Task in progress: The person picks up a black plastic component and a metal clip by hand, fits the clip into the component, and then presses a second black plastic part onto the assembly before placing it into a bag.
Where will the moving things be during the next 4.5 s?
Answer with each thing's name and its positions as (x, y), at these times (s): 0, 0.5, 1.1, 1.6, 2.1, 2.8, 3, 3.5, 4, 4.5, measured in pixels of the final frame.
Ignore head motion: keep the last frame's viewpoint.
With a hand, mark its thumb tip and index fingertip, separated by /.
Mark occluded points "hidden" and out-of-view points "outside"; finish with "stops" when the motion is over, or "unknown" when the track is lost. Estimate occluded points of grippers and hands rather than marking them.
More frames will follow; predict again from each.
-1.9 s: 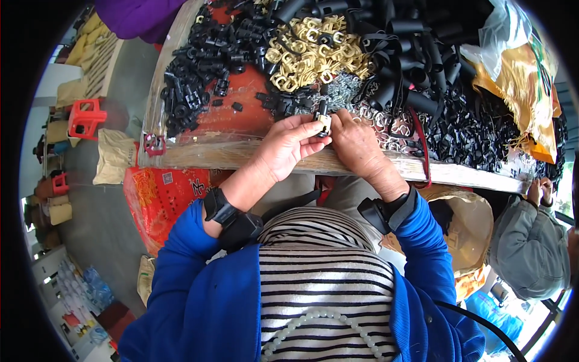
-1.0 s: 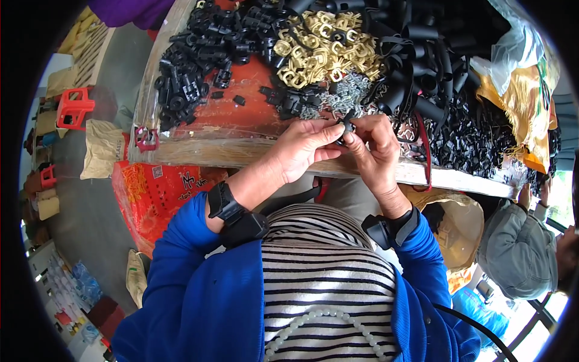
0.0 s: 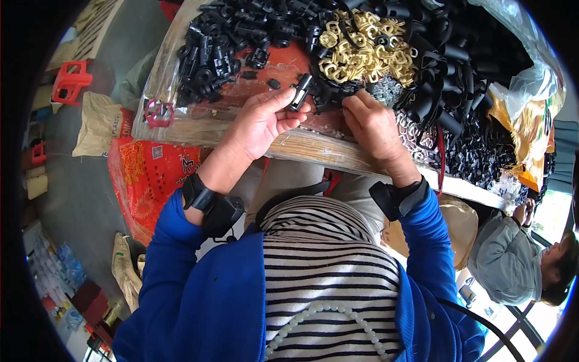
black plastic inner component: (300, 92) (348, 113) (380, 115) (354, 109) (360, 116) (400, 128) (396, 135) (373, 150) (391, 148) (409, 151)
black plastic handle sleeve: (449, 122) (449, 122) (449, 122) (449, 122) (449, 122) (471, 141) (468, 150) (397, 161) (412, 162) (425, 171)
left hand: (290, 89)/(303, 97) (340, 108)/(347, 114) (372, 110)/(377, 116) (345, 105)/(352, 110) (352, 112)/(357, 117) (394, 122)/(395, 123) (388, 130)/(390, 129) (375, 145)/(379, 143) (404, 156)/(397, 146) (411, 164)/(406, 122)
right hand: (352, 112)/(351, 108) (506, 350)/(524, 337) (540, 296)/(553, 294) (520, 323)/(539, 316) (457, 156)/(462, 148) (470, 140)/(468, 129) (479, 141)/(463, 133) (380, 171)/(394, 140) (397, 170)/(409, 146) (429, 198)/(421, 136)

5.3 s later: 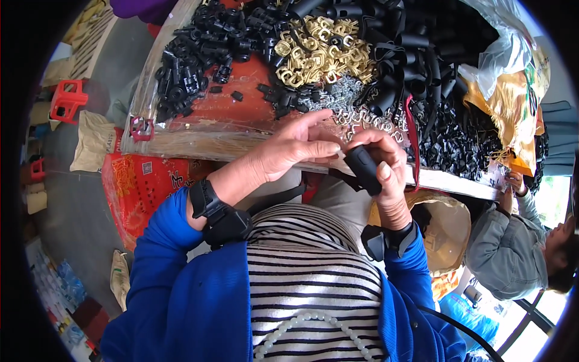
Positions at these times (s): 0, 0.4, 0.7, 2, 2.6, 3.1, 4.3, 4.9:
black plastic inner component: hidden hidden (221, 73) (325, 140) (347, 134) (340, 128) (357, 140) (343, 129)
silver metal clip: hidden hidden hidden (341, 144) (360, 141) (336, 142) hidden hidden
left hand: (332, 148)/(337, 119) (262, 95)/(259, 76) (224, 78)/(217, 62) (338, 151)/(337, 145) (357, 147)/(357, 143) (329, 128)/(341, 128) (349, 140)/(356, 140) (334, 132)/(341, 134)
right hand: (390, 171)/(362, 140) (439, 212)/(439, 207) (440, 193)/(445, 188) (345, 146)/(339, 146) (368, 145)/(362, 144) (342, 140)/(345, 139) (375, 133)/(381, 126) (371, 132)/(376, 132)

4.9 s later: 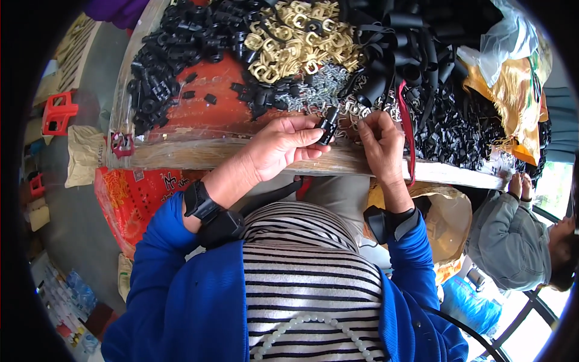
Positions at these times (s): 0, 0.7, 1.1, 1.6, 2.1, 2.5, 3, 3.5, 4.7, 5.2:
black plastic inner component: (327, 125) (301, 119) (325, 124) (359, 129) (355, 126) (326, 124) (310, 141) (346, 157) (411, 140) (402, 139)
small metal spring: (360, 121) (317, 124) (337, 131) (365, 137) (356, 135) (349, 133) hidden hidden hidden hidden
left hand: (317, 129)/(327, 130) (284, 127)/(298, 117) (309, 131)/(320, 123) (344, 134)/(354, 130) (341, 131)/(351, 128) (313, 131)/(326, 126) (298, 145)/(313, 130) (334, 154)/(342, 148) (413, 133)/(411, 142) (404, 132)/(403, 142)
right hand: (362, 124)/(367, 124) (321, 126)/(321, 131) (340, 133)/(340, 138) (369, 140)/(367, 142) unknown

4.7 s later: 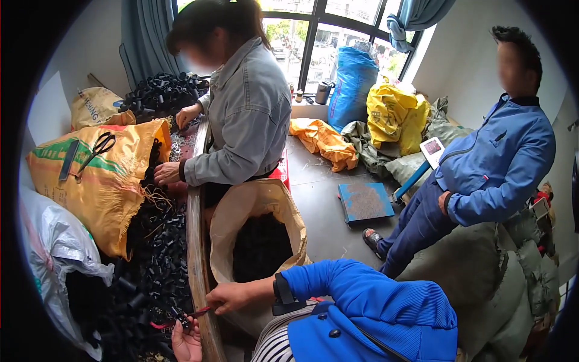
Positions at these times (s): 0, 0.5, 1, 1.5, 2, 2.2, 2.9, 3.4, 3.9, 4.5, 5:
black plastic inner component: (182, 319) (183, 335) (184, 343) outside outside outside hidden hidden hidden hidden outside
left hand: (176, 322)/(184, 317) (178, 337)/(185, 332) (179, 347)/(190, 341) outside outside outside outside outside outside outside outside
right hand: (219, 314)/(218, 307) (227, 328)/(224, 320) (232, 333)/(229, 326) (199, 341)/(195, 335) (177, 349)/(167, 343) (178, 348)/(167, 341) (194, 347)/(187, 342) (199, 345)/(193, 340) (190, 349)/(180, 344) (180, 352)/(166, 346) (187, 356)/(171, 348)

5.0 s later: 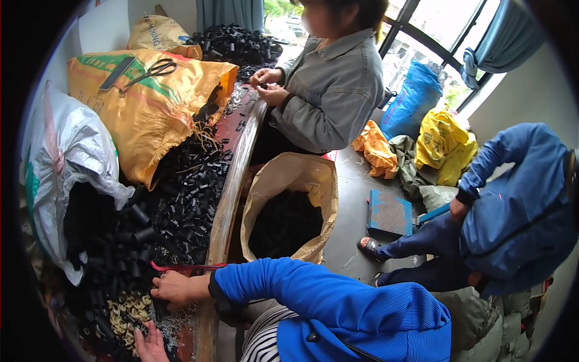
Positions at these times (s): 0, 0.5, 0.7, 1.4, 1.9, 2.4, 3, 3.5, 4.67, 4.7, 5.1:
black plastic inner component: (143, 330) (176, 351) (177, 352) (161, 356) outside (166, 348) (172, 337) (177, 340) (175, 339) (175, 339) (180, 346)
cream plastic clip: hidden hidden hidden hidden hidden (170, 334) (177, 331) (181, 341) (179, 341) (179, 341) (185, 347)
left hand: (138, 332)/(139, 324) (172, 357)/(172, 350) (176, 357)/(176, 349) (163, 361)/(164, 356) outside (170, 357)/(168, 348) (174, 348)/(172, 339) (180, 349)/(178, 338) (176, 345)/(179, 337) (176, 345)/(179, 337) (182, 351)/(183, 343)
right hand: (175, 307)/(161, 294) (171, 305)/(164, 285) (165, 295)/(158, 280) (159, 285)/(149, 277) (148, 311)/(138, 307) (167, 332)/(175, 335) (175, 332)/(178, 331) (177, 337)/(178, 336) (186, 229)/(183, 222) (185, 229)/(182, 222) (179, 283)/(184, 287)

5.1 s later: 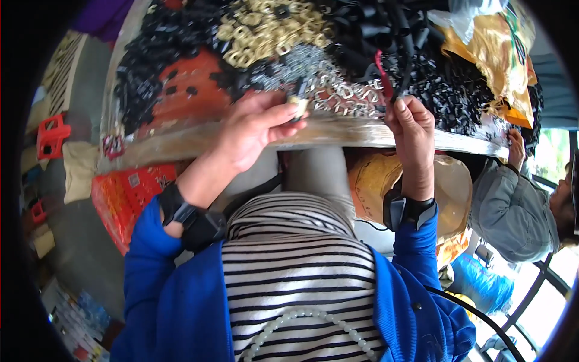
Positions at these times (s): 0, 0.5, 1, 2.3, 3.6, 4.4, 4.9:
black plastic inner component: (298, 100) (300, 104) (316, 94) (308, 77) (302, 90) hidden hidden
cream plastic clip: (298, 107) (300, 114) hidden (301, 82) hidden hidden hidden
black plastic handle sleeve: (353, 62) hidden hidden (347, 78) (328, 103) (429, 180) hidden
left hand: (292, 103)/(302, 103) (293, 115)/(305, 112) (304, 93)/(318, 102) (297, 73)/(303, 75) (316, 105)/(309, 72) (251, 97)/(246, 73) (215, 40)/(209, 25)
right hand: (398, 101)/(389, 105) (301, 131)/(304, 133) (311, 109)/(317, 85) (348, 91)/(357, 67) (338, 125)/(322, 73) (434, 165)/(433, 155) (341, 101)/(335, 90)

